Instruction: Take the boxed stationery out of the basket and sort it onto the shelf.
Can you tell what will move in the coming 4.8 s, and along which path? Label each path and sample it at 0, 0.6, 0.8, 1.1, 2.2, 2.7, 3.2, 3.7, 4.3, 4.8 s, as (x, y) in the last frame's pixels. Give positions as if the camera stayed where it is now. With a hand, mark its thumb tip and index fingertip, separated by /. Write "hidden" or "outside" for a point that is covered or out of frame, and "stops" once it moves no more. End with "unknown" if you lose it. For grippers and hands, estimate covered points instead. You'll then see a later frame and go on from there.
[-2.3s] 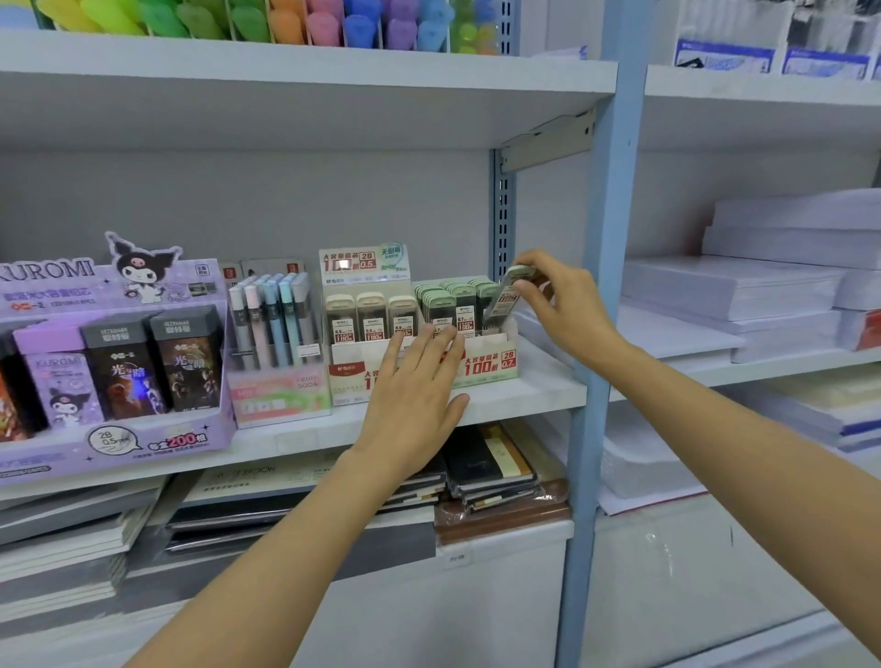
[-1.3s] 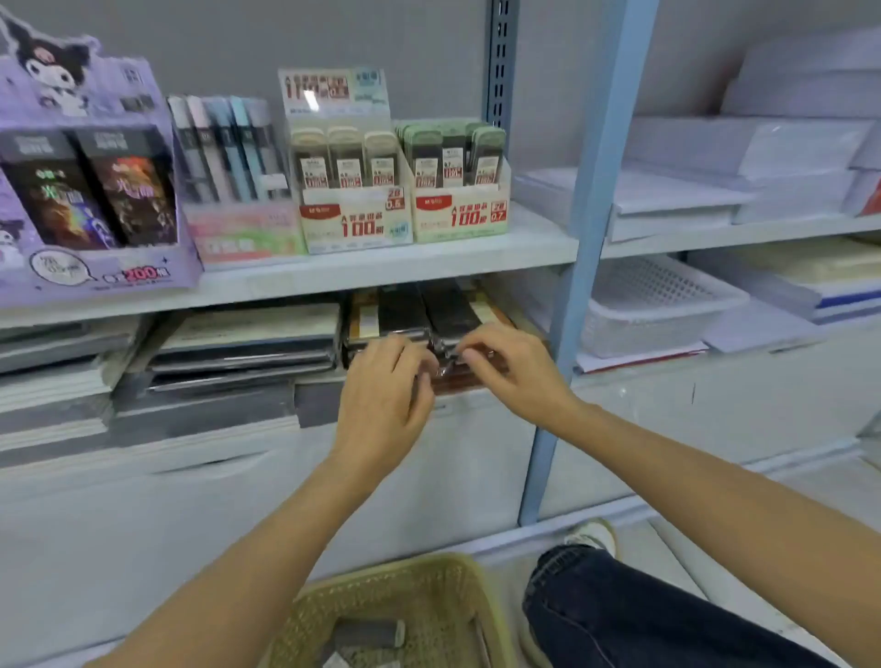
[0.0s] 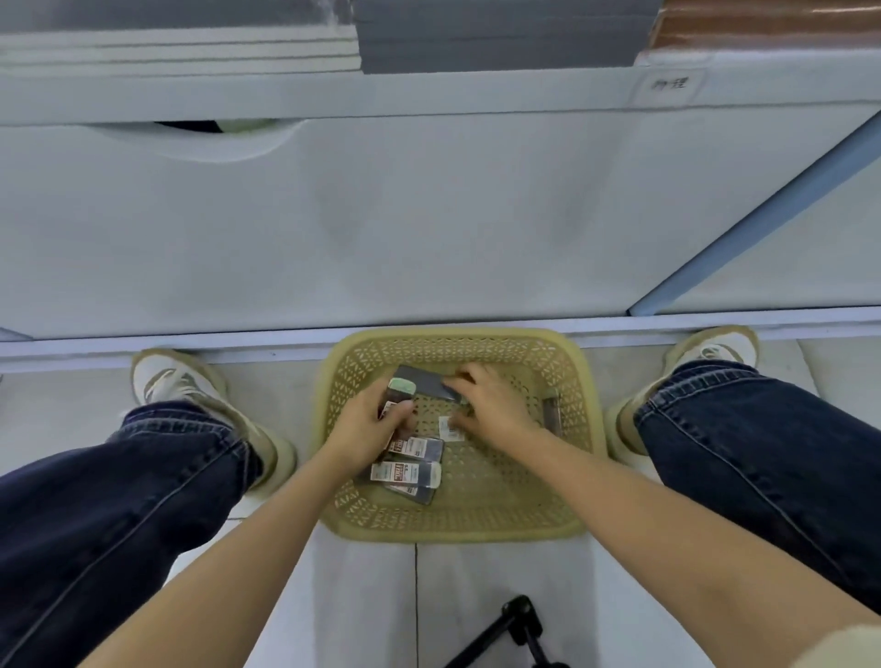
green-capped pencil lead case: (395, 404) (414, 402) (453, 400) (493, 400) (492, 405) (415, 396) (313, 426) (345, 370) (412, 334) outside
green-capped pencil lead case: (429, 384) (468, 402) (476, 393) (518, 376) (566, 374) (433, 390) (328, 405) (346, 371) (413, 364) hidden
green-capped pencil lead case: (552, 417) (552, 417) (552, 417) (552, 417) (598, 397) (440, 397) (344, 398) (369, 358) (441, 325) hidden
green-capped pencil lead case: (414, 448) (414, 448) (414, 448) (414, 448) (414, 448) (414, 448) (391, 451) (433, 353) (484, 408) hidden
left hand: (409, 401)/(410, 406) (423, 379)/(435, 382) (485, 410)/(477, 400) (525, 399)/(501, 365) (498, 372)/(503, 374) (454, 384)/(456, 372) (347, 400)/(341, 388) (363, 351)/(370, 341) (451, 307)/(437, 283) unknown
right hand: (452, 413)/(446, 372) (476, 382)/(464, 384) (478, 366)/(470, 346) (513, 355)/(512, 359) (571, 342)/(562, 358) (443, 350)/(449, 349) (415, 466)/(420, 441) (441, 372)/(440, 344) (454, 322)/(458, 288) unknown

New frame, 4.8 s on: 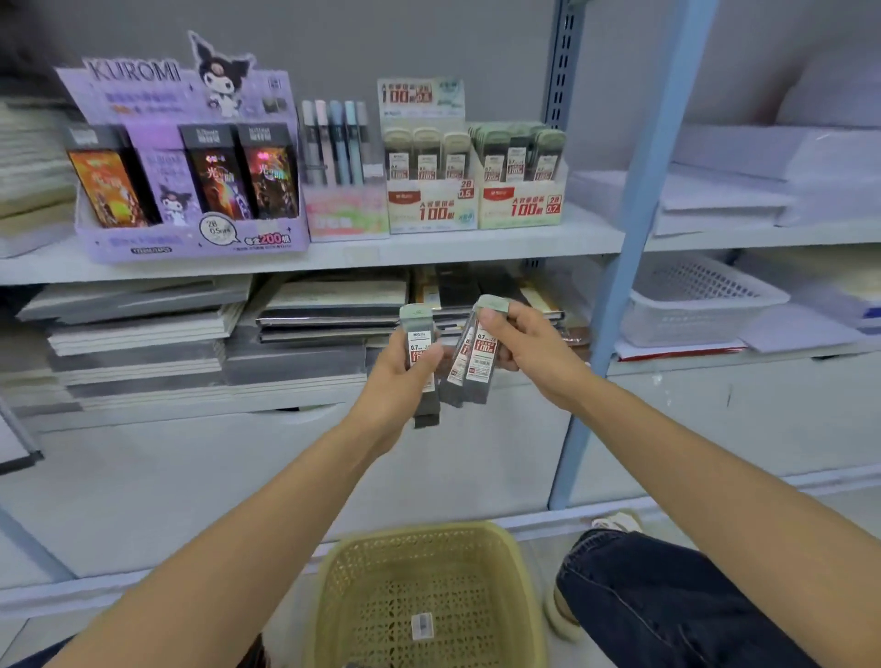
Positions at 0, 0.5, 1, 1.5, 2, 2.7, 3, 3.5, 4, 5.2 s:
green-capped pencil lead case: (423, 372) (425, 235) (428, 220) (435, 217) (441, 219) (433, 223) (433, 223) (434, 227) (428, 228) (545, 110)
green-capped pencil lead case: (420, 355) (424, 210) (428, 199) (436, 196) (442, 198) (433, 202) (433, 202) (436, 206) (434, 209) (559, 111)
green-capped pencil lead case: (463, 358) (550, 118) (527, 114) (539, 106) (543, 107) (499, 157) (499, 157) hidden hidden hidden
green-capped pencil lead case: (483, 350) (583, 116) (557, 107) (580, 93) (579, 95) (536, 140) (563, 80) (512, 128) (506, 143) (497, 167)
left hand: (435, 342)/(440, 330) (444, 194)/(447, 192) (448, 183)/(453, 180) (457, 180)/(461, 180) (463, 182)/(469, 180) (454, 188)/(459, 187) (457, 188)/(460, 186) (458, 192)/(459, 189) (457, 197)/(455, 189) (477, 216)/(477, 182)
right hand: (481, 313)/(469, 313) (579, 79)/(570, 88) (533, 86)/(526, 89) (559, 66)/(554, 63) (558, 66)/(558, 66) (513, 118)/(508, 120) (566, 44)/(563, 29) (511, 102)/(508, 85) (501, 115)/(504, 95) (589, 72)/(576, 72)

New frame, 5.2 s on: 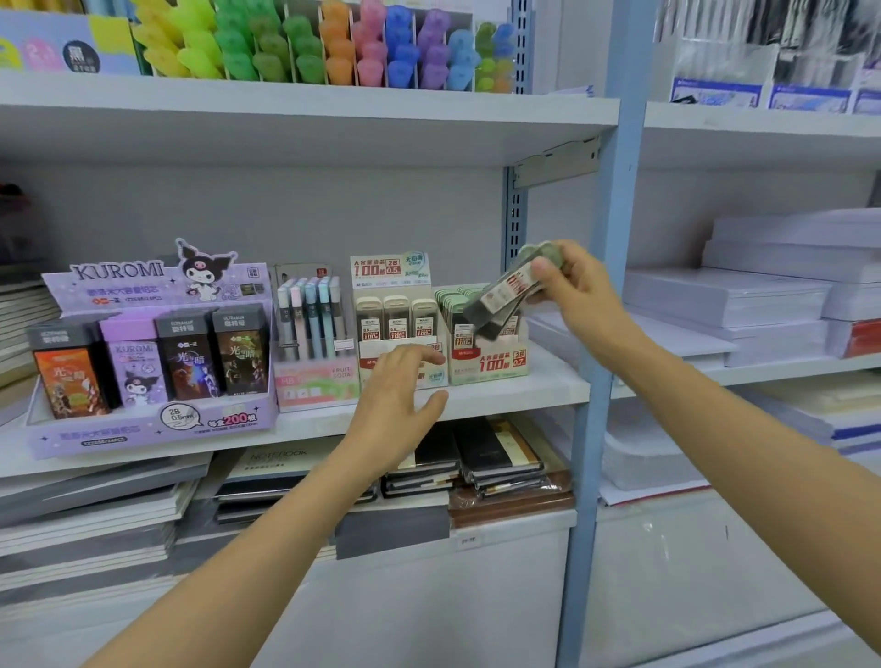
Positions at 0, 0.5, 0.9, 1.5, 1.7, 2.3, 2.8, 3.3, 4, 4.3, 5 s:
green-capped pencil lead case: (501, 292) (501, 294) (483, 318) (491, 328) (491, 328) hidden hidden hidden hidden hidden hidden
green-capped pencil lead case: (513, 291) (514, 297) (497, 319) (507, 326) (507, 326) hidden hidden hidden hidden hidden hidden
white-capped pencil lead case: hidden hidden hidden hidden outside outside outside outside (374, 660) (386, 536) (434, 265)
green-capped pencil lead case: hidden hidden hidden hidden hidden hidden hidden outside outside (361, 546) (330, 370)
left hand: (445, 387)/(443, 354) (464, 398)/(465, 325) (464, 394)/(464, 326) (389, 498)/(402, 478) outside/(351, 661) outside outside outside (348, 629)/(352, 640) (375, 512)/(370, 511) (337, 342)/(345, 338)
right hand: (535, 264)/(524, 264) (529, 274)/(520, 264) (496, 301)/(492, 286) (448, 433)/(445, 424) (385, 632)/(384, 630) outside outside outside (380, 619)/(377, 605) (382, 495)/(379, 476) (436, 246)/(431, 235)

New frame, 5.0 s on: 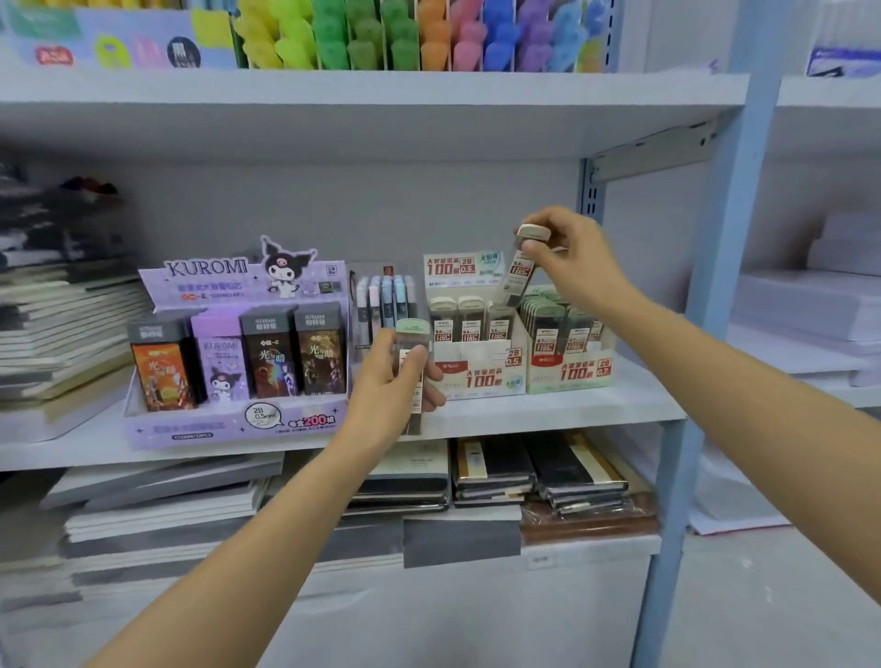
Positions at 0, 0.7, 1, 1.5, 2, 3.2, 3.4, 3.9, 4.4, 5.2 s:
white-capped pencil lead case: (523, 264) (500, 319) (501, 321) (501, 321) (501, 321) (501, 321) (501, 321) (501, 321) (501, 321) hidden
green-capped pencil lead case: (410, 375) (430, 371) (458, 376) (605, 312) (596, 307) (580, 331) stops
left hand: (418, 345)/(425, 341) (443, 357)/(442, 338) (477, 364)/(457, 346) (557, 374)/(553, 333) (557, 400)/(562, 333) (330, 422)/(323, 383) (340, 413)/(330, 372) (389, 408)/(379, 351) (414, 411)/(386, 353) (565, 333)/(524, 282)
right hand: (522, 244)/(517, 233) (501, 292)/(500, 287) (515, 262)/(505, 254) (625, 286)/(617, 278) (609, 289)/(600, 281) (405, 360)/(394, 343) (417, 353)/(407, 324) (462, 370)/(457, 340) (556, 353)/(559, 332) (607, 316)/(610, 285)

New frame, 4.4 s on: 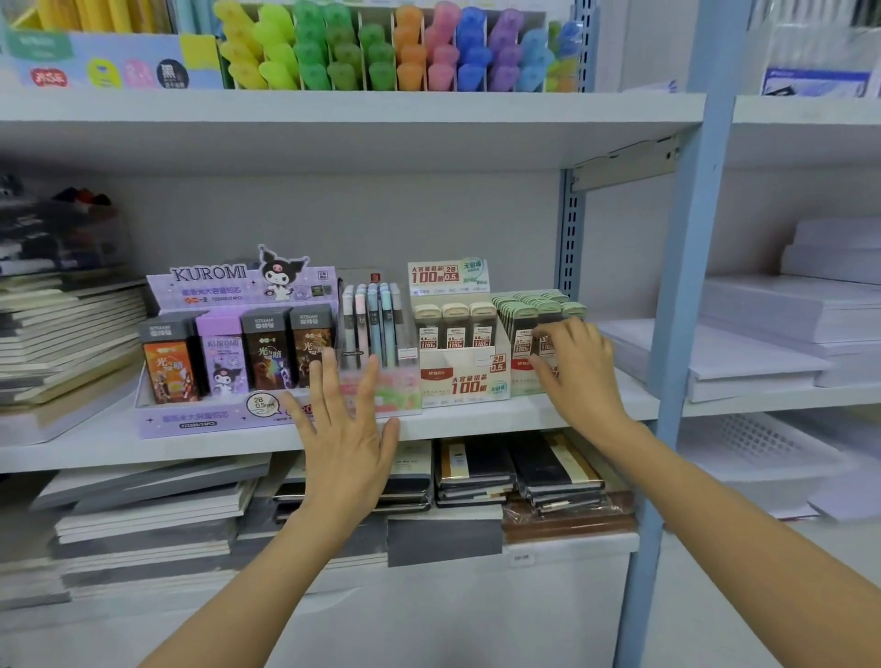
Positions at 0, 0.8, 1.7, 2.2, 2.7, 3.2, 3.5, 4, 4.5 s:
green-capped pencil lead case: (556, 335) (556, 335) (561, 328) (593, 296) (575, 327) (576, 331) (591, 293) (578, 321) (574, 328)
left hand: (394, 412)/(368, 356) (538, 336)/(501, 288) (525, 333)/(529, 293) (530, 332)/(541, 285) (534, 331)/(527, 292) (528, 331)/(526, 302) stops
right hand: (534, 356)/(536, 336) (581, 320)/(584, 291) (563, 301)/(562, 287) (605, 269)/(608, 253) (576, 311)/(571, 298) (551, 321)/(554, 298) (603, 270)/(601, 258) (585, 298)/(578, 285) (545, 321)/(546, 301)

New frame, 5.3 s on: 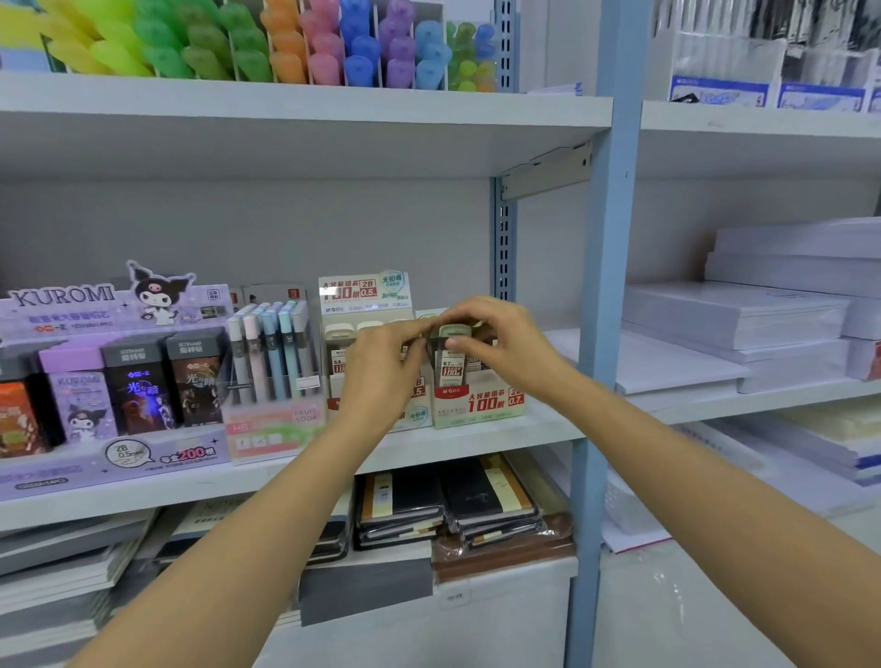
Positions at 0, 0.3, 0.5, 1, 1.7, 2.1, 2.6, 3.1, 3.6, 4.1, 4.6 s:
left hand: (421, 334)/(437, 308) (418, 351)/(415, 311) (446, 360)/(414, 316) (428, 372)/(401, 323) (294, 421)/(283, 357) (295, 420)/(283, 360) (299, 420)/(279, 355) (284, 419)/(259, 350) (168, 462)/(184, 412) (127, 436)/(104, 379) (75, 404)/outside
right hand: (446, 338)/(435, 322) (461, 334)/(461, 283) (495, 322)/(503, 306) (490, 307)/(495, 292) (351, 397)/(334, 368) (338, 350)/(348, 306) (428, 290)/(427, 264) (429, 283)/(430, 261) (230, 343)/(261, 300) (259, 392)/(265, 325) (219, 370)/(234, 315)

